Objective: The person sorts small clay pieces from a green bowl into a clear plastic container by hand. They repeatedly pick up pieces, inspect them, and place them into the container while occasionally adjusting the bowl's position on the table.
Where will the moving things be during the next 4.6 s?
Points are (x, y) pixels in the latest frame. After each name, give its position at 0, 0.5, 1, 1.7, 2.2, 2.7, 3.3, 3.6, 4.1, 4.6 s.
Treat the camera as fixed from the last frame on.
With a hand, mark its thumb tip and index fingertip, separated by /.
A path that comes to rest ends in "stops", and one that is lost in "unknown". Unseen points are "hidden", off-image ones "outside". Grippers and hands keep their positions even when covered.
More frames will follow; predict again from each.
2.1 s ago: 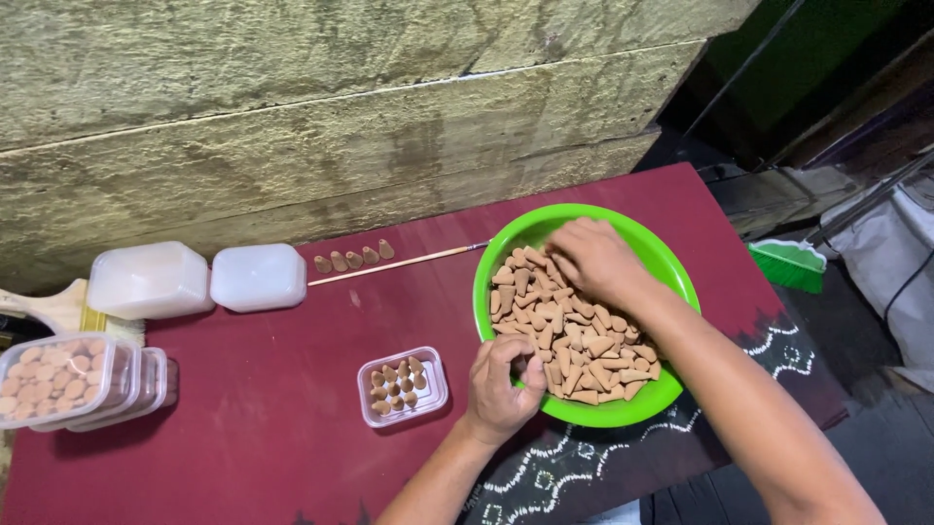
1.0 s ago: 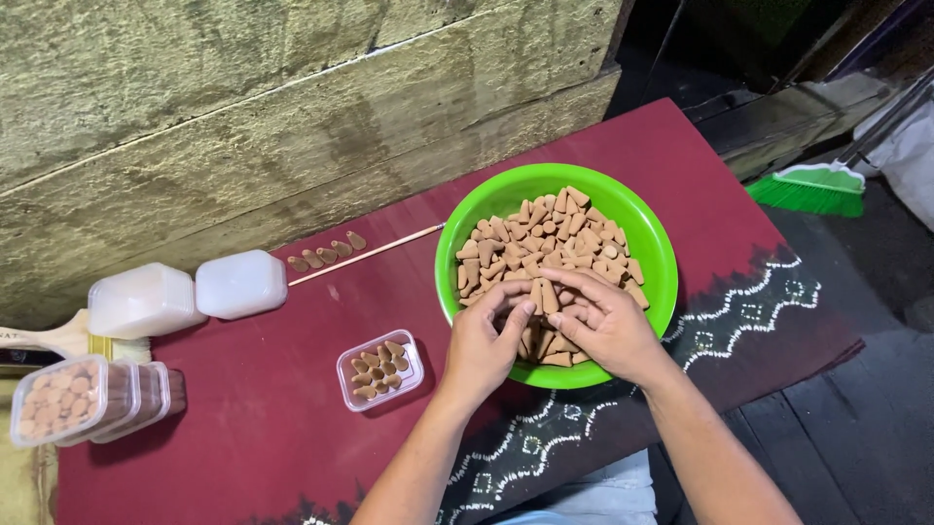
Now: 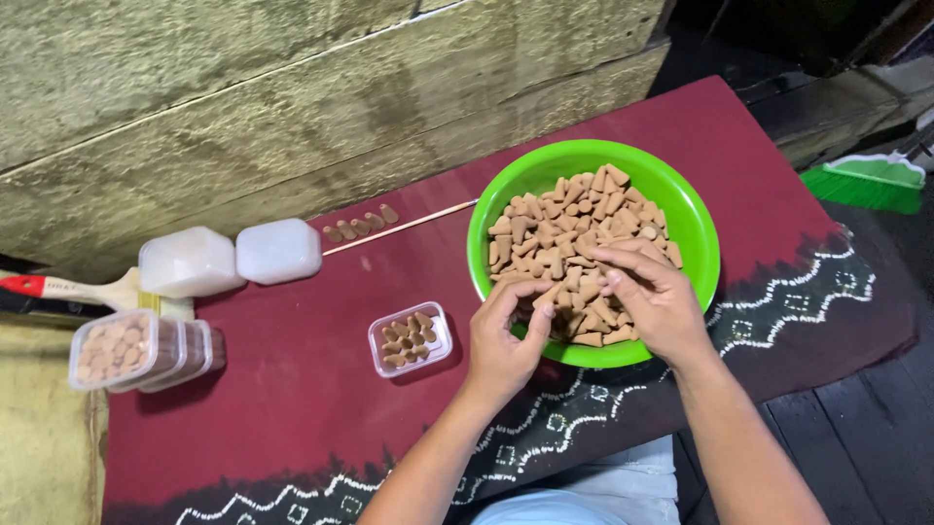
tan clay cone: (547, 296) (443, 312) (410, 310) hidden hidden hidden hidden hidden (429, 349) (429, 349)
tan clay cone: (607, 277) (612, 253) (616, 255) (612, 255) (611, 255) (612, 257) (613, 258) (609, 265) hidden hidden
left hand: (549, 300)/(550, 284) (432, 308)/(443, 296) (397, 308)/(401, 295) (429, 318)/(421, 321) (438, 321)/(422, 329) (439, 326)/(423, 326) (425, 321)/(419, 316) (449, 316)/(460, 303) (548, 288)/(539, 269) (526, 301)/(515, 291)
right hand: (613, 270)/(594, 249) (615, 258)/(605, 234) (619, 260)/(614, 243) (613, 263)/(607, 243) (612, 262)/(606, 243) (612, 263)/(608, 245) (614, 264)/(608, 245) (609, 268)/(613, 260) (563, 314)/(563, 273) (580, 212)/(574, 179)

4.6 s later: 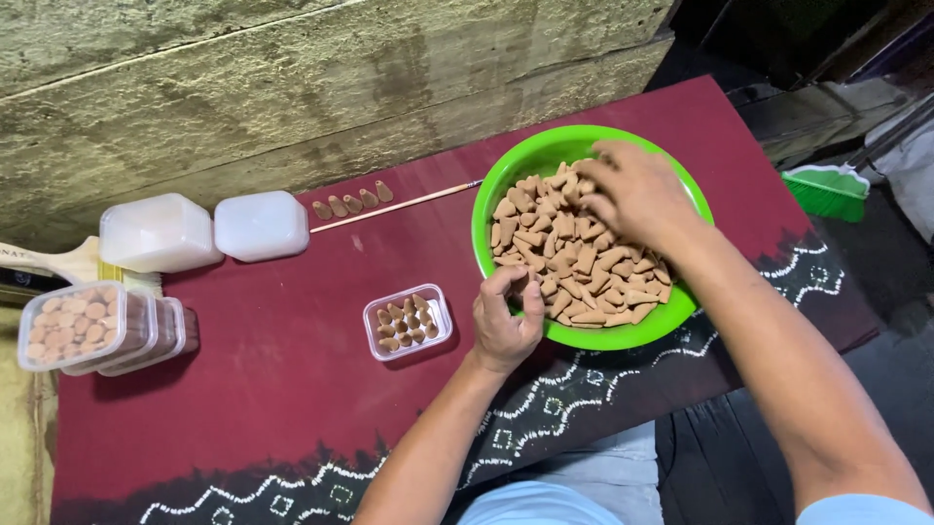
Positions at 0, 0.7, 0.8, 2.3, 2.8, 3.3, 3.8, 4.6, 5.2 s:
left hand: (534, 284)/(524, 274) (522, 284)/(539, 275) (524, 285)/(540, 274) (549, 291)/(554, 278) (543, 293)/(549, 280) (547, 293)/(552, 280) (547, 294)/(552, 281) (549, 297)/(557, 282) (547, 292)/(557, 274)
right hand: (583, 199)/(579, 166) (545, 294)/(534, 268) (553, 295)/(536, 281) (575, 280)/(571, 250) (598, 215)/(589, 188) (618, 272)/(604, 231) (579, 219)/(578, 194) (600, 219)/(596, 196) (595, 227)/(603, 209)

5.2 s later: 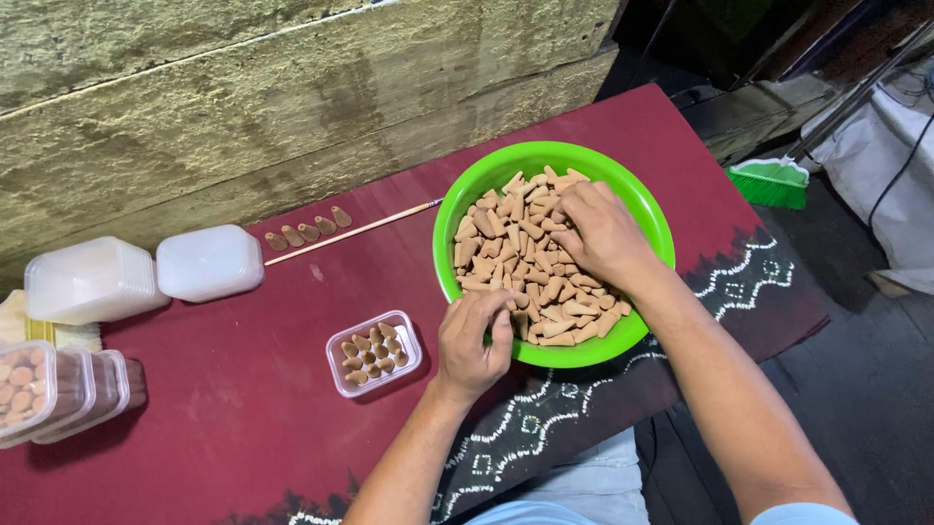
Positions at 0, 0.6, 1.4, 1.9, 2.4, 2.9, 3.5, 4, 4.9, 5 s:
tan clay cone: hidden (541, 192) (554, 187) (556, 192) (558, 191) (559, 192) (560, 195) (557, 190) (484, 216) (447, 261)
tan clay cone: hidden (561, 191) (572, 189) (571, 193) (572, 194) (572, 196) (573, 197) (570, 196) (584, 181) (585, 185)
left hand: (509, 311)/(518, 291) (546, 186)/(548, 173) (548, 183)/(560, 171) (549, 189)/(563, 176) (556, 190)/(565, 176) (559, 197)/(561, 186) (553, 197)/(564, 192) (558, 197)/(553, 194) (481, 211)/(489, 186) (443, 261)/(447, 236)
right hand: (555, 238)/(561, 220) (566, 195)/(570, 183) (570, 208)/(570, 160) (565, 209)/(566, 166) (565, 208)/(568, 165) (562, 210)/(567, 168) (562, 213)/(569, 170) (558, 211)/(567, 170) (582, 199)/(573, 164) (581, 201)/(577, 176)

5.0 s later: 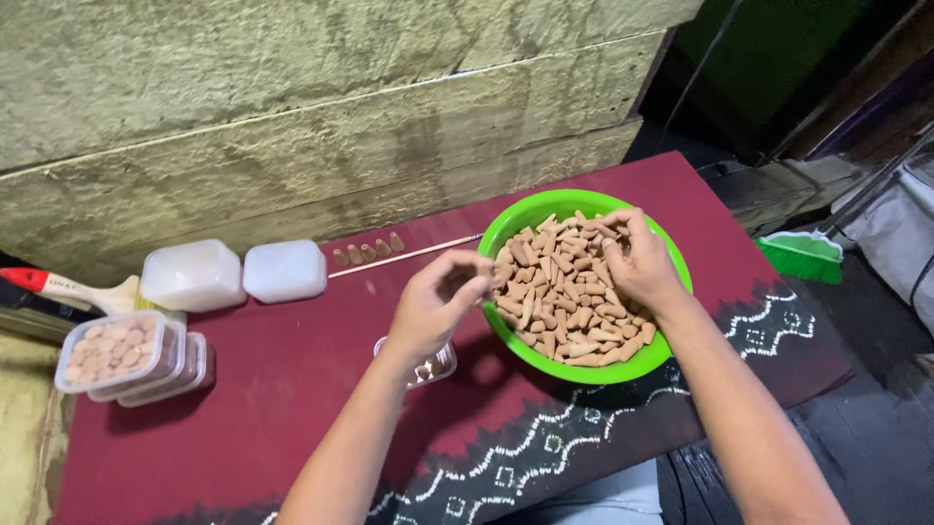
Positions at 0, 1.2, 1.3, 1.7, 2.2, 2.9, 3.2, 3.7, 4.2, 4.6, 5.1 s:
tan clay cone: (487, 280) (342, 344) (345, 344) (355, 342) (357, 343) (359, 344) (358, 342) (356, 339) (353, 338) (403, 329) hidden
tan clay cone: (607, 232) hidden hidden hidden hidden hidden hidden (436, 347) (429, 354) stops
left hand: (485, 279)/(489, 260) (342, 343)/(343, 322) (343, 344)/(346, 323) (355, 346)/(357, 325) (358, 347)/(360, 326) (359, 348)/(362, 327) (359, 346)/(362, 327) (357, 344)/(359, 324) (355, 344)/(356, 322) (405, 334)/(408, 310) (560, 291)/(555, 261)
right hand: (603, 245)/(600, 224) (450, 346)/(437, 338) (447, 346)/(441, 340) (446, 345)/(452, 342) (447, 353)/(451, 352) (449, 348)/(455, 349) (449, 348)/(453, 348) (445, 356)/(444, 344) (449, 352)/(445, 338) (503, 353)/(494, 324) (598, 297)/(587, 278)

